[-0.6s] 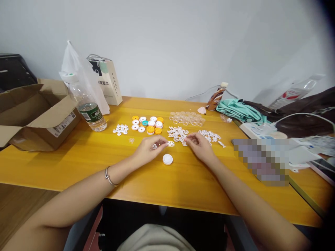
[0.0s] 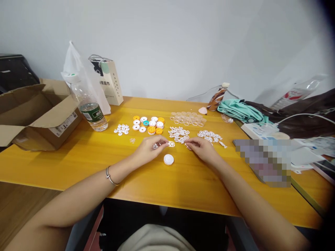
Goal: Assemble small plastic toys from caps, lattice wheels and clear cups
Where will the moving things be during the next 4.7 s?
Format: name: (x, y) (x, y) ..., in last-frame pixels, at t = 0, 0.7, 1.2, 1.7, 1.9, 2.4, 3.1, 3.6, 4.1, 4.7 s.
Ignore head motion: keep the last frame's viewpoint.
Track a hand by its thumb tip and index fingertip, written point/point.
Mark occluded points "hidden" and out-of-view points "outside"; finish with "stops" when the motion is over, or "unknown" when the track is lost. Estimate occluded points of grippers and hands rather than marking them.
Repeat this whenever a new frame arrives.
white lattice wheel: (171, 144) (173, 146) (173, 147) (174, 149) (175, 151) (174, 150) (171, 142) (173, 144) stops
small white lattice piece: (186, 142) (188, 140) (176, 147) (177, 149) (177, 150) (177, 150) (183, 140) (183, 140) hidden hidden
small white lattice piece: hidden hidden hidden hidden hidden hidden hidden hidden (186, 137) (179, 144)
left hand: (168, 144)/(168, 144) (168, 146)/(170, 145) (168, 148)/(169, 149) (170, 151)/(171, 150) (170, 153)/(173, 153) (171, 152)/(173, 151) (166, 144)/(168, 143) (168, 145)/(169, 145) stops
right hand: (187, 144)/(184, 143) (187, 143)/(186, 140) (175, 151)/(174, 145) (174, 153)/(177, 148) (175, 154)/(178, 150) (177, 152)/(179, 155) (185, 141)/(185, 139) (182, 141)/(182, 139) (185, 138)/(187, 140) (178, 147)/(177, 140)

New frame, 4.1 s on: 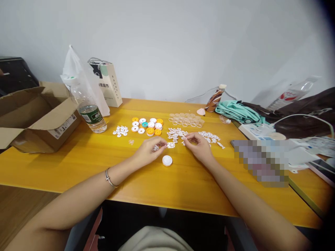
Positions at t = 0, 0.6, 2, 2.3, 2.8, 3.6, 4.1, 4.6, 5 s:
small white lattice piece: (184, 138) (177, 145) (174, 150) (173, 149) (173, 149) (175, 150) (174, 146) (171, 148) (168, 148)
left hand: (166, 146)/(167, 146) (166, 148)/(168, 147) (168, 152)/(170, 151) (168, 152)/(169, 151) (168, 150)/(169, 150) (168, 153)/(170, 153) (169, 153)/(171, 152) (172, 152)/(173, 147) (168, 151)/(169, 147)
right hand: (183, 139)/(185, 140) (176, 148)/(175, 141) (172, 152)/(175, 148) (172, 152)/(174, 148) (172, 152)/(171, 147) (172, 153)/(173, 149) (175, 147)/(176, 143) (173, 149)/(174, 142) (166, 164)/(169, 155)

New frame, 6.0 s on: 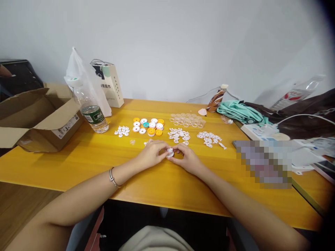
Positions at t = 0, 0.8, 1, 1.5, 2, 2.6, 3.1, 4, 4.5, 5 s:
white and orange round cap base: (170, 154) (174, 149) (174, 149) (175, 151) (181, 145) (179, 148) (177, 150) (172, 144) (174, 144) (170, 147)
white lattice wheel: (170, 150) (175, 144) (176, 144) (171, 145) (179, 138) (176, 143) (175, 144) (171, 136) (172, 136) (169, 139)
small white lattice piece: (170, 150) (175, 144) (176, 144) (172, 145) (180, 138) hidden hidden hidden hidden hidden
clear plastic cup: hidden hidden hidden (175, 118) (176, 120) (175, 142) (175, 143) (171, 136) (173, 136) (169, 138)
left hand: (170, 152)/(171, 151) (175, 145)/(174, 140) (170, 117)/(171, 115) (174, 119)/(174, 114) (174, 118)/(176, 110) (175, 145)/(175, 135) (175, 144)/(175, 137) (169, 134)/(174, 124) (166, 131)/(173, 129) (164, 133)/(171, 133)
right hand: (169, 157)/(170, 151) (171, 154)/(173, 148) (173, 155)/(173, 147) (176, 155)/(172, 148) (183, 149)/(180, 141) (177, 153)/(178, 147) (175, 154)/(177, 150) (176, 144)/(173, 140) (175, 145)/(172, 138) (172, 147)/(169, 140)

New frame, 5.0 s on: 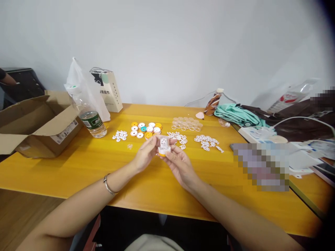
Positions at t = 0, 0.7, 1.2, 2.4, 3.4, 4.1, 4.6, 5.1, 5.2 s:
white and orange round cap base: (164, 151) (166, 152) (166, 153) (165, 154) (165, 154) (166, 157) (180, 150) (199, 139) (202, 137)
white lattice wheel: (164, 144) (164, 143) (165, 144) (164, 144) (166, 145) (166, 153) (182, 146) hidden hidden
clear plastic cup: (164, 143) (165, 143) (166, 144) (164, 145) (166, 144) (166, 153) (183, 144) (220, 124) (220, 124)
left hand: (158, 138)/(166, 138) (157, 137)/(167, 137) (161, 142)/(169, 140) (164, 147)/(171, 143) (163, 149)/(173, 146) (168, 160)/(174, 145) (168, 171)/(174, 148) (170, 179)/(179, 159) (170, 179)/(178, 161)
right hand: (167, 152)/(164, 145) (167, 152)/(165, 146) (167, 153)/(165, 145) (168, 154)/(164, 146) (168, 155)/(170, 144) (165, 161)/(164, 153) (180, 151)/(181, 147) (215, 128)/(222, 123) (216, 128)/(224, 123)

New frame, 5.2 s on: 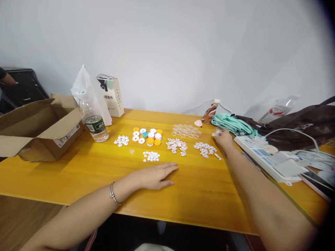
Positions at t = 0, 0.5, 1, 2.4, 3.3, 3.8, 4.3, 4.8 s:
white and orange round cap base: (202, 145) (216, 136) stops
white round cap base: hidden (151, 135) (151, 135) (151, 135) (150, 139) (168, 167) (173, 168) (173, 168)
left hand: (173, 185)/(180, 167) (173, 185)/(180, 171) (164, 163)/(170, 156) (166, 163)/(167, 162) (151, 143)/(150, 136) (169, 171)/(172, 166) (173, 172)/(176, 164) (132, 145)/(132, 147)
right hand: (214, 136)/(221, 131) (183, 167)/(179, 156) (180, 177)/(173, 166) (180, 175)/(174, 166) (180, 175)/(174, 166) (180, 175)/(174, 166) (176, 172)/(172, 164) (176, 172)/(173, 165)

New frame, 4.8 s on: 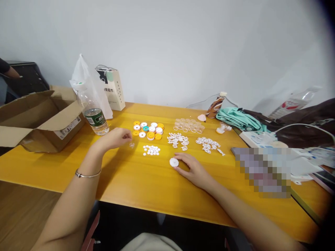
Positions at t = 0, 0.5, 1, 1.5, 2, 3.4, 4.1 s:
left hand: (132, 138)/(132, 140) (131, 145)/(132, 145) (133, 144)/(131, 146) (133, 145)/(131, 146) (133, 146)/(132, 147) (171, 161)/(171, 162) (171, 158)/(173, 159)

